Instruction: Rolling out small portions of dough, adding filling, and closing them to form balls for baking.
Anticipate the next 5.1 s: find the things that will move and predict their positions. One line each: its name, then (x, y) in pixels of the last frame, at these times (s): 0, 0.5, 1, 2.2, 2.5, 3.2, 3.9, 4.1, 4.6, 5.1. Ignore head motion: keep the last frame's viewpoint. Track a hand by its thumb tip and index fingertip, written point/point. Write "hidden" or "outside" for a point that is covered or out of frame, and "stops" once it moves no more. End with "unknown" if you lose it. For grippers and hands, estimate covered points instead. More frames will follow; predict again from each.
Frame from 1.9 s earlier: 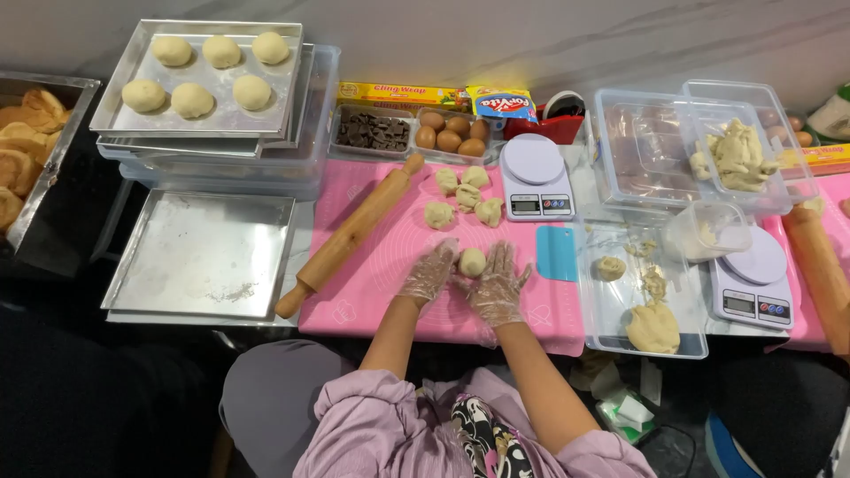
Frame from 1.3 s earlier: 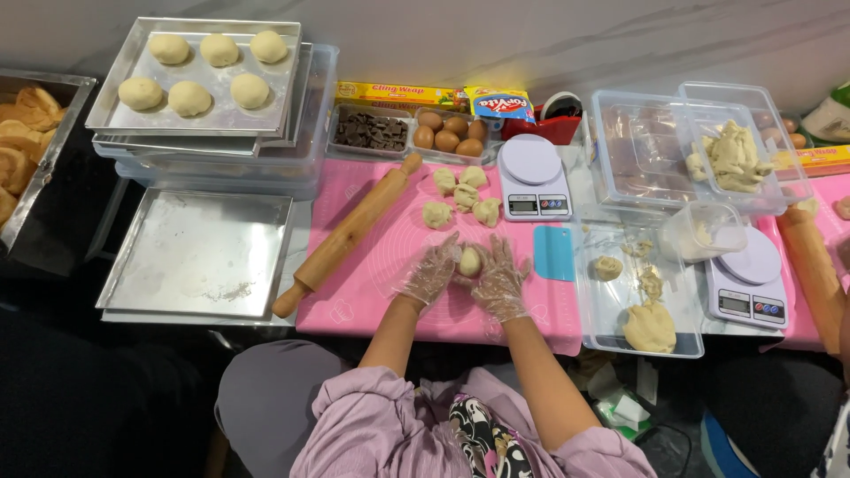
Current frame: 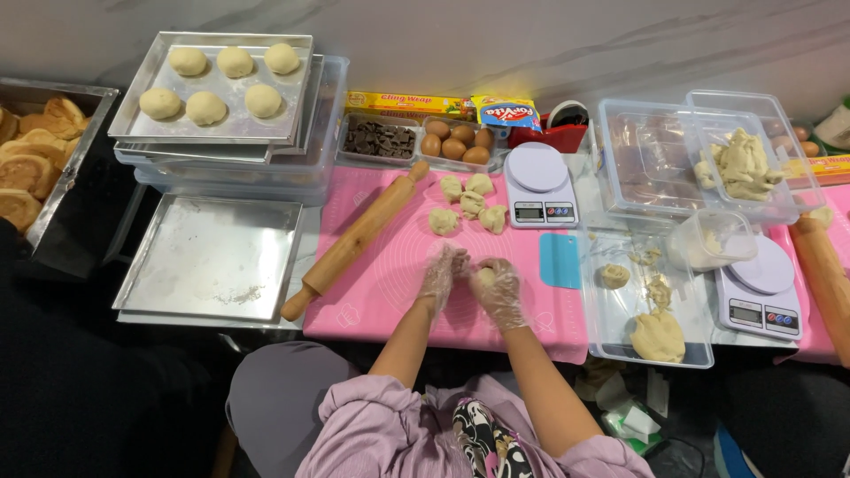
smooth dough ball: (486, 278) (466, 268) (323, 196) (267, 221) stops
small dough portion: (493, 219) (493, 219) (493, 219) (493, 219) (493, 219) (493, 219) (490, 212) (490, 215) (516, 251) (503, 274)
left hand: (446, 246)/(466, 247) (430, 247)/(466, 248) (318, 175)/(319, 181) (275, 219)/(251, 221) (295, 217)/(265, 220) (424, 229)/(426, 211) (426, 233)/(417, 224) stops
right hand: (468, 268)/(476, 269) (500, 256)/(507, 243) (504, 255)/(510, 254) (500, 262)/(503, 259) (503, 262)/(505, 259) (492, 266)/(496, 250) (467, 217)/(485, 199) (471, 217)/(487, 207) (513, 233)/(514, 238) (496, 252)/(493, 278)

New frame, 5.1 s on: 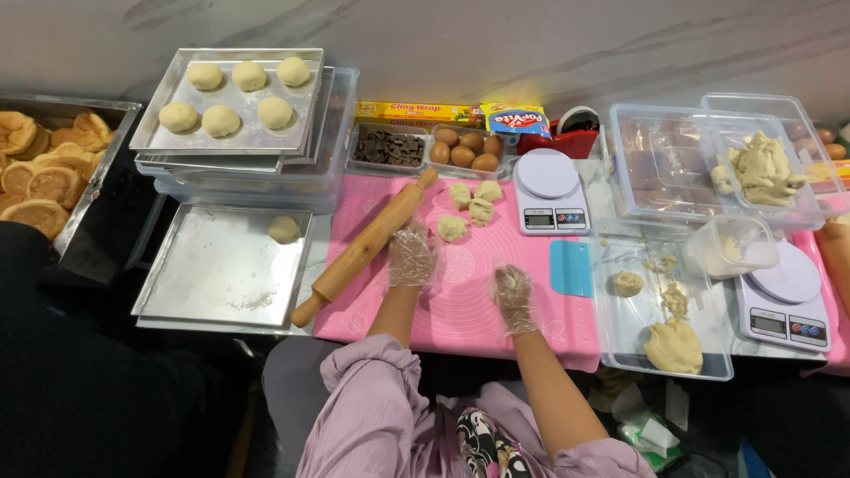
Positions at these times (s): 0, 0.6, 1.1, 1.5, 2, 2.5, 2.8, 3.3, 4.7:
small dough portion: (505, 283) (477, 301) (479, 280) (488, 277) (500, 274) (512, 270) (483, 286) (479, 282) (467, 281)
left hand: (430, 241)/(422, 235) (430, 261)/(423, 248) (432, 259)/(424, 245) (429, 256)/(422, 246) (429, 255)/(422, 242) (435, 265)/(425, 244) stops
right hand: (499, 261)/(497, 287) (458, 303)/(472, 272) (460, 271)/(477, 277) (459, 304)/(473, 272) (452, 298)/(454, 271) (494, 263)/(506, 256) (486, 283)/(524, 237) (448, 304)/(486, 245) (463, 239)/(481, 209)

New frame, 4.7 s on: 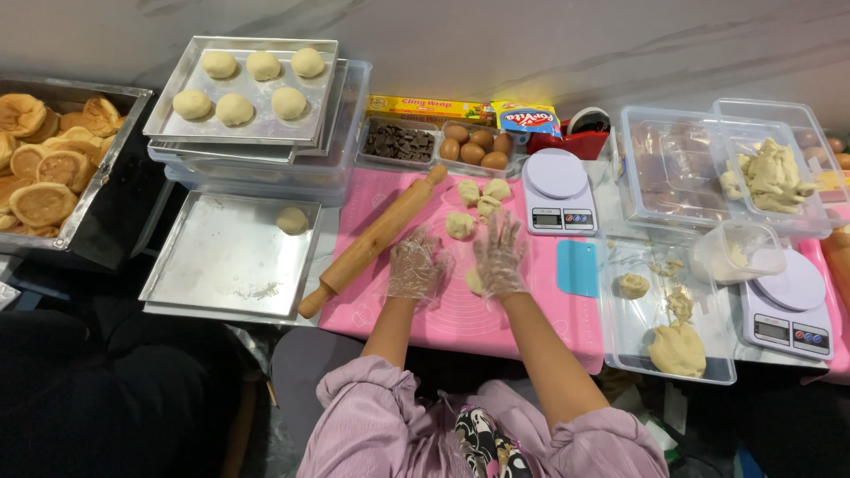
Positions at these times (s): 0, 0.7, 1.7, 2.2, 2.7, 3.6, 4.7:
small dough portion: (477, 281) hidden (497, 295) (492, 287) (492, 297) (500, 309) (500, 284)
right hand: (475, 239)/(494, 209) (467, 297)/(475, 289) (487, 304)/(486, 284) (479, 286)/(491, 281) (481, 299)/(481, 279) (488, 311)/(487, 297) (496, 261)/(511, 232)

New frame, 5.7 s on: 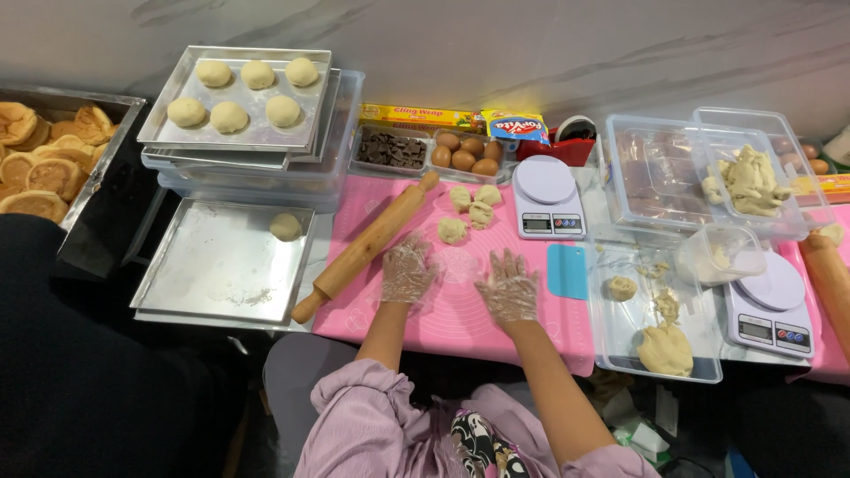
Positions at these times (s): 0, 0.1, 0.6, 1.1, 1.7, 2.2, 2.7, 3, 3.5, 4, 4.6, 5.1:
small dough portion: hidden hidden hidden hidden (518, 283) (511, 287) (504, 292) (499, 295) (496, 300) (492, 303) (498, 299) (482, 303)
right hand: (474, 281)/(492, 252) (456, 289)/(472, 252) (477, 262)/(499, 239) (483, 289)/(498, 259) (501, 289)/(519, 266) (451, 321)/(466, 285) (433, 322)/(452, 279) (474, 314)/(495, 273) (472, 320)/(492, 282) (466, 328)/(479, 287) (466, 320)/(487, 280) (456, 340)/(467, 300)

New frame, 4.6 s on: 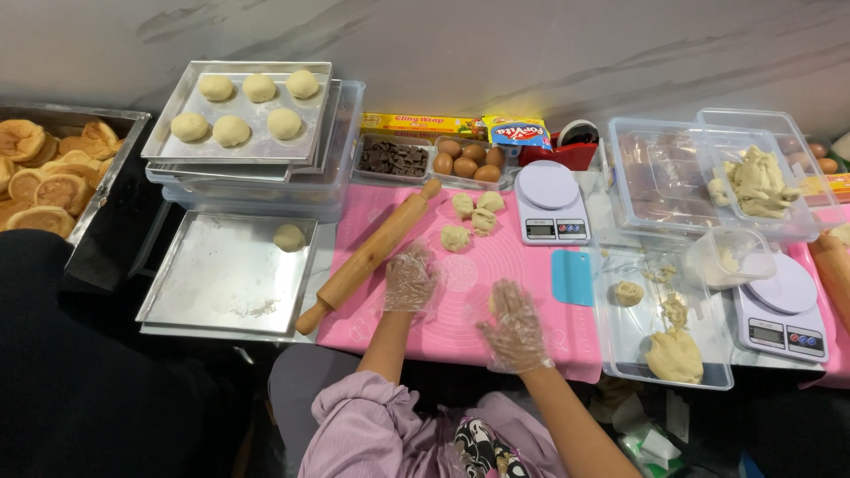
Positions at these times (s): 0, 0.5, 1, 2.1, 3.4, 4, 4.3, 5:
small dough portion: (499, 303) (484, 307) hidden hidden (483, 320) (474, 305) (497, 280) (467, 295)
right hand: (467, 323)/(488, 284) (458, 344)/(469, 303) (438, 340)/(451, 297) (438, 342)/(450, 302) (456, 348)/(464, 306) (446, 344)/(455, 303) (473, 290)/(495, 262) (447, 319)/(461, 277)

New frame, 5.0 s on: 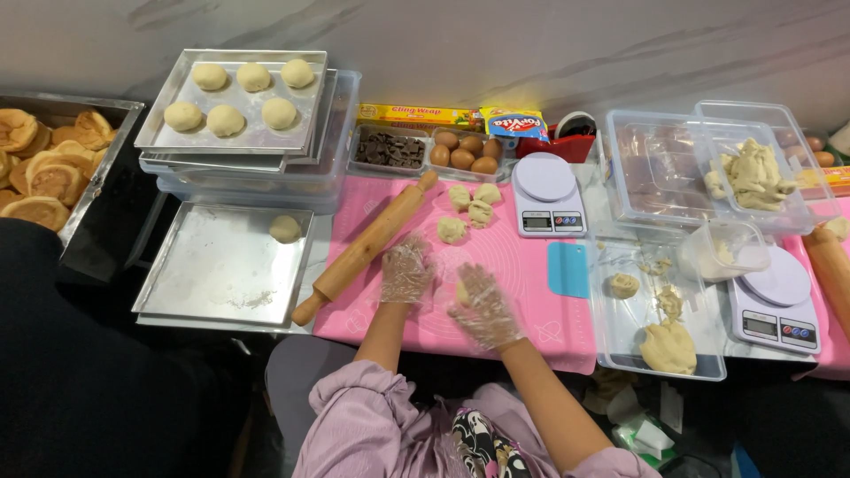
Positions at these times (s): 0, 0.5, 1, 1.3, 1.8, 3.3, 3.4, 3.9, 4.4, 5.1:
small dough portion: (466, 291) (483, 290) (487, 294) hidden hidden hidden hidden hidden hidden hidden
right hand: (446, 315)/(460, 273) (464, 301)/(481, 272) (500, 281)/(497, 268) (465, 312)/(471, 275) (452, 341)/(466, 295) (448, 298)/(460, 267) (441, 326)/(455, 293) (446, 310)/(462, 269) (459, 289)/(483, 253) (443, 336)/(446, 293)

